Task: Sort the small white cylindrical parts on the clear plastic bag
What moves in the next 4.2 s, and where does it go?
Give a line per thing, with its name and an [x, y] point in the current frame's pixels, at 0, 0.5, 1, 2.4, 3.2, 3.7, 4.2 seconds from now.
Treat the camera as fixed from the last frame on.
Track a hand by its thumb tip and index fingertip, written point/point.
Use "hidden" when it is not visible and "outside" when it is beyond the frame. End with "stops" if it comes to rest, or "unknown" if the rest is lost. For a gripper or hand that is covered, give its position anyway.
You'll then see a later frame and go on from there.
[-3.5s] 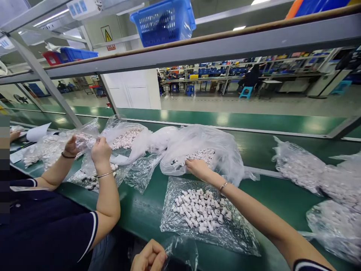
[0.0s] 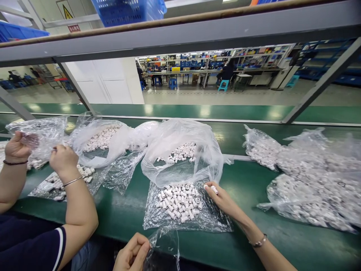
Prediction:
handful of white cylindrical parts: [214, 190] [200, 205] hidden hidden hidden hidden hidden
handful of white cylindrical parts: hidden hidden hidden hidden hidden [212, 190] [205, 195]
right hand: [207, 187]/[205, 189] [196, 204]/[191, 212] outside [201, 194]/[202, 198] [198, 194]/[197, 190] [210, 180]/[204, 186] [197, 193]/[198, 192]

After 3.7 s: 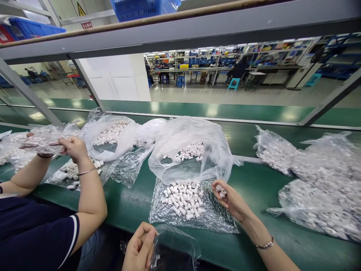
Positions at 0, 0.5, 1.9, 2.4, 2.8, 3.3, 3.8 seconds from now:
handful of white cylindrical parts: [221, 191] [212, 196] hidden hidden hidden hidden hidden
handful of white cylindrical parts: hidden hidden hidden hidden [203, 209] [212, 208] [221, 207]
left hand: [153, 228]/[157, 237] [153, 228]/[157, 239] [165, 231]/[167, 240] [160, 230]/[163, 241] stops
right hand: [219, 181]/[212, 186] [204, 192]/[205, 192] [169, 259]/[168, 262] [196, 214]/[198, 218] [205, 211]/[208, 214] [196, 214]/[202, 216] [218, 198]/[217, 209]

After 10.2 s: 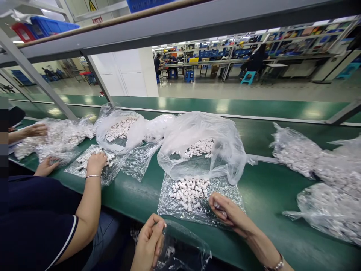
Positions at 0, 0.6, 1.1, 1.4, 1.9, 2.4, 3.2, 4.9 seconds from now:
handful of white cylindrical parts: [221, 209] [199, 228] hidden hidden hidden hidden hidden hidden
right hand: [214, 194]/[210, 207] [195, 223]/[192, 223] outside/[161, 267] [189, 213]/[190, 213] [193, 207]/[193, 207] [185, 209]/[187, 208] [202, 193]/[204, 194] [165, 268]/[160, 252]

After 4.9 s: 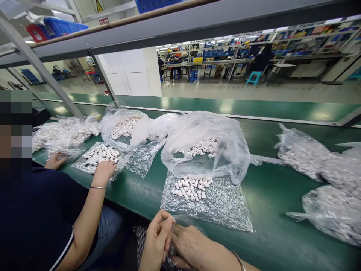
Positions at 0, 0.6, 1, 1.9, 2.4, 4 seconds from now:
small clear plastic bag: [185, 237] [189, 242] [189, 242] [189, 244] [189, 242] [190, 231]
left hand: [170, 216]/[172, 227] [171, 214]/[173, 222] [172, 214]/[172, 222] [168, 214]/[171, 224] [169, 214]/[172, 224] [153, 161]/[154, 167]
right hand: [168, 261]/[163, 246] [202, 199]/[203, 196] [212, 188]/[209, 191] [199, 202]/[196, 193] [216, 181]/[213, 190] [218, 266]/[205, 263]

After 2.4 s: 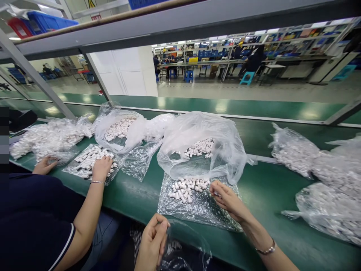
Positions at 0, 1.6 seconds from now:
small clear plastic bag: [187, 247] [187, 235]
left hand: [165, 218]/[169, 229] [149, 164]/[150, 169]
right hand: [213, 182]/[210, 192] outside/[202, 270]

